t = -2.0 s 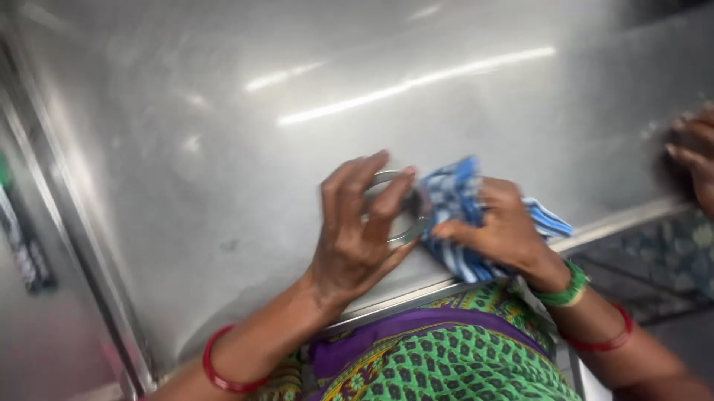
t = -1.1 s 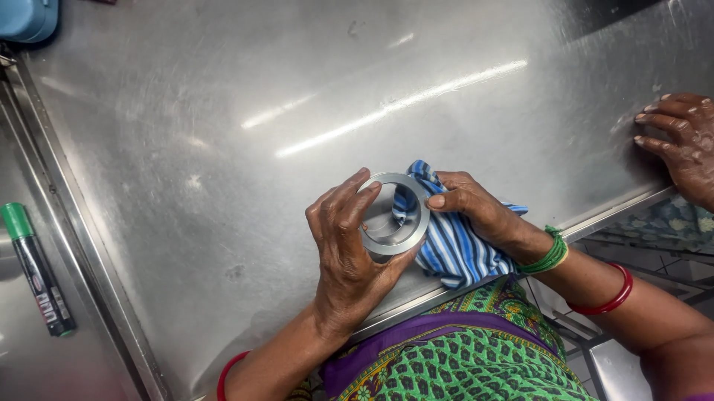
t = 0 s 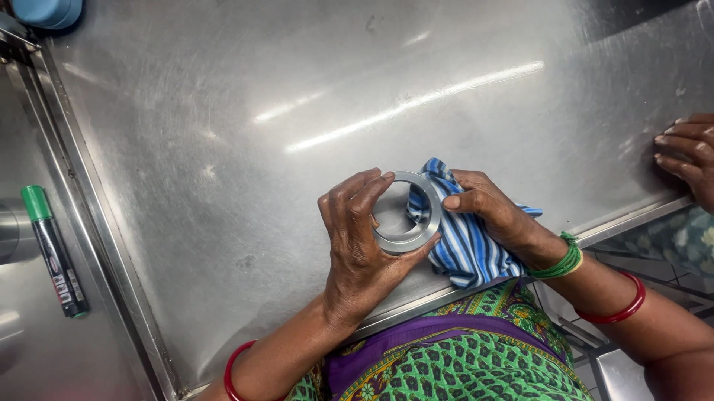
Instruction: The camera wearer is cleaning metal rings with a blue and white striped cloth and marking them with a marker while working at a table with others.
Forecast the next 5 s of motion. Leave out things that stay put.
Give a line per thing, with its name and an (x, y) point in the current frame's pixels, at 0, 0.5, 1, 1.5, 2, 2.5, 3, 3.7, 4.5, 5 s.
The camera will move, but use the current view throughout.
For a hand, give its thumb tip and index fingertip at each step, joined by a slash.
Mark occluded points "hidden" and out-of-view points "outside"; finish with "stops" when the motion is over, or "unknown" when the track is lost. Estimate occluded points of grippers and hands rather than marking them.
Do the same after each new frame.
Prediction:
machined metal ring: (403, 213) (406, 212) (376, 190) (358, 139) (360, 133) (354, 133) (352, 145) (358, 142) (354, 146) (356, 152)
blue and white striped cloth: (465, 234) (466, 238) (464, 249) (465, 224) stops
small brown sandpaper piece: outside outside outside outside outside (377, 82) (348, 161) (354, 133) (362, 185) (357, 172)
left hand: (438, 246)/(387, 179) (434, 245)/(401, 185) (402, 214)/(363, 145) (404, 176)/(341, 95) (401, 156)/(322, 73) (383, 172)/(338, 84) (396, 178)/(340, 96) (396, 175)/(341, 91) (398, 180)/(350, 89) (401, 183)/(348, 96)
right hand: (448, 199)/(426, 204) (439, 200)/(426, 204) (454, 183)/(455, 196) (189, 12)/outside outside (397, 71)/(380, 60) (379, 139)/(368, 130) (373, 112)/(370, 104) (386, 150)/(381, 144) (382, 146)/(378, 139)

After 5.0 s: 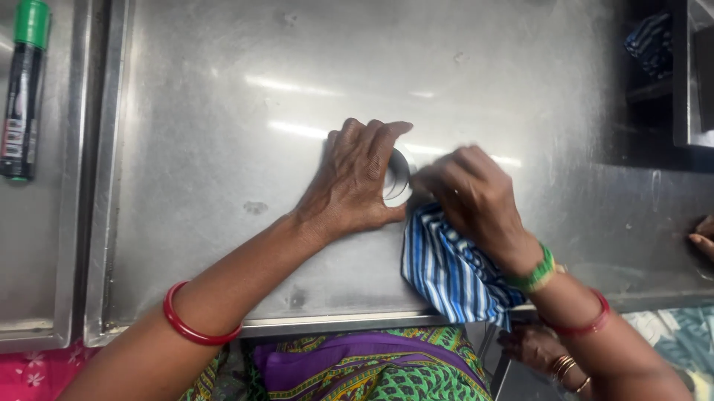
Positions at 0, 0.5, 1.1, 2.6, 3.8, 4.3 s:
machined metal ring: (389, 176) (375, 151) (377, 152) (380, 160) (378, 169) (410, 176)
small brown sandpaper piece: (419, 186) (408, 146) (412, 174) (407, 175) (408, 189) hidden
left hand: (414, 216)/(407, 129) (392, 189)/(390, 108) (392, 191)/(392, 108) (391, 201)/(395, 123) (403, 208)/(399, 124) (428, 219)/(421, 147)
right hand: (421, 178)/(423, 171) (407, 149)/(410, 142) (414, 165)/(417, 159) (412, 168)/(413, 161) (418, 189)/(415, 174) (409, 181)/(402, 170)

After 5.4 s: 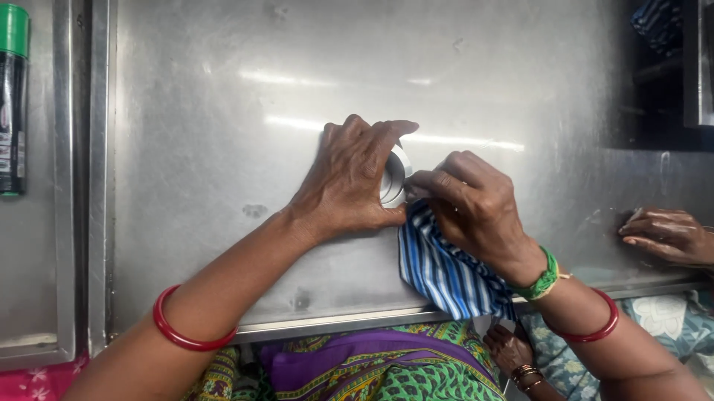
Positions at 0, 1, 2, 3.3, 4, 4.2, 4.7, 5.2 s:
machined metal ring: (388, 176) (387, 183) (396, 186) (403, 185) (419, 219) (424, 217) (422, 214) (430, 217)
small brown sandpaper piece: (416, 190) (414, 177) (414, 156) (421, 196) (442, 202) stops
left hand: (415, 222)/(412, 128) (409, 222)/(413, 127) (394, 230)/(400, 147) (400, 215)/(403, 119) (412, 270)/(446, 162) (416, 275)/(446, 161) (414, 273)/(444, 155) (411, 268)/(443, 152)
right hand: (424, 182)/(416, 175) (420, 168)/(414, 161) (420, 155)/(418, 146) (442, 189)/(433, 186) (448, 201)/(441, 188) (442, 188)/(432, 177) (437, 186)/(429, 176) (442, 188)/(434, 180)

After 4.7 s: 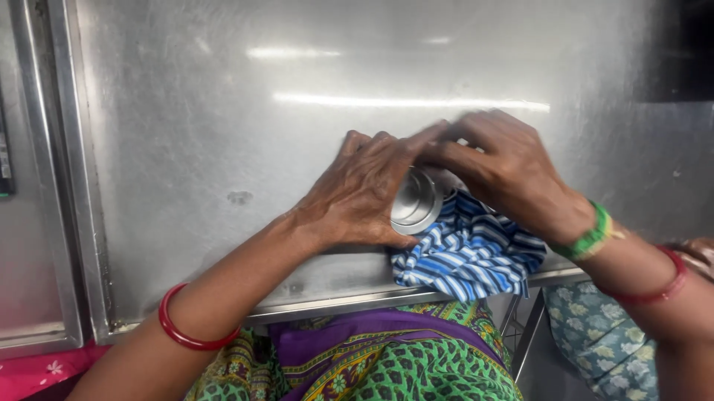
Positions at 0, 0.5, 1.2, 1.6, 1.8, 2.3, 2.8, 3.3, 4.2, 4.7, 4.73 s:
machined metal ring: (413, 200) (420, 203) (418, 185) (402, 188) stops
blue and white striped cloth: (470, 251) (470, 251) (470, 251) (467, 228) (427, 193) (381, 200) (448, 205) (516, 182) (474, 188) (482, 181) (476, 184)
small brown sandpaper piece: (440, 174) (442, 173) (524, 102) (496, 87) stops
left hand: (416, 254)/(444, 127) (413, 249)/(442, 124) (432, 213)/(406, 91) (351, 84)/(328, 41) (349, 80)/(331, 41) (329, 83)/(323, 44) (328, 76)/(317, 42) (372, 111)/(364, 105) (360, 120)/(361, 101) (373, 140)/(364, 100) (391, 158)/(378, 105)
right hand: (437, 162)/(428, 152) (443, 164)/(433, 156) (503, 157)/(531, 106) (433, 232)/(415, 216) (396, 183)/(387, 141) (327, 105)/(339, 103) (452, 139)/(452, 121) (502, 158)/(493, 125) (371, 210)/(350, 174) (490, 140)/(485, 114) (483, 153)/(478, 123)

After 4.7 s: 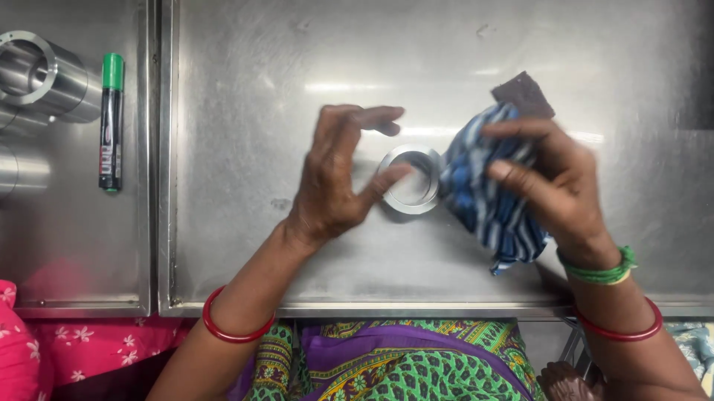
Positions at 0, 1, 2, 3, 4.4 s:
machined metal ring: (411, 180) (409, 177) (480, 239) (520, 318) (366, 324)
blue and white striped cloth: (494, 187) (566, 157) (527, 247) (493, 306) (507, 237)
left hand: (403, 158)/(393, 114) (428, 228)/(413, 199) (418, 183)/(434, 208) (463, 230)/(467, 234) (311, 193)/(396, 227)
right hand: (498, 156)/(493, 129) (695, 133)/(655, 161) (543, 215)/(539, 207) (512, 247)/(485, 269) (586, 203)/(557, 228)

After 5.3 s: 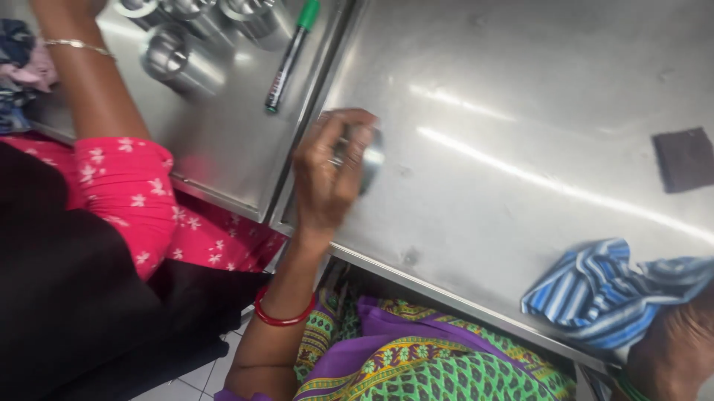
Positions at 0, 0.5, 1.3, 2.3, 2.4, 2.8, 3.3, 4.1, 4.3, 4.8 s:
machined metal ring: (359, 158) (227, 113) (211, 150) (211, 150) (211, 150) (211, 150) (211, 150) (211, 150) (211, 150) (230, 142)
blue and white striped cloth: (602, 292) (583, 279) (540, 267) (527, 245) stops
black-bodied green marker: (289, 60) (289, 60) (264, 36) (392, 76) (370, 72) (252, 59) (169, 104) (368, 19) (541, 92) (584, 128)
green marker cap: (309, 13) (309, 13) outside (399, 203) (370, 205) (448, 230) (442, 226) (438, 210) hidden hidden
left hand: (359, 132)/(368, 124) (267, 102)/(226, 89) (281, 59)/(255, 32) (398, 168)/(416, 163) (365, 174)/(386, 205) (467, 254)/(445, 238) (463, 240)/(440, 242) (460, 226)/(437, 233) (390, 194)/(401, 191) (288, 166)/(258, 150)
right hand: (695, 268)/(647, 269) (684, 255)/(636, 270) (542, 220)/(543, 206) (370, 95)/(399, 138) (359, 78)/(379, 119) (239, 76)/(256, 88) (171, 122)/(193, 119) (352, 44)/(352, 68) (512, 113)/(520, 98) (622, 97)/(585, 137)

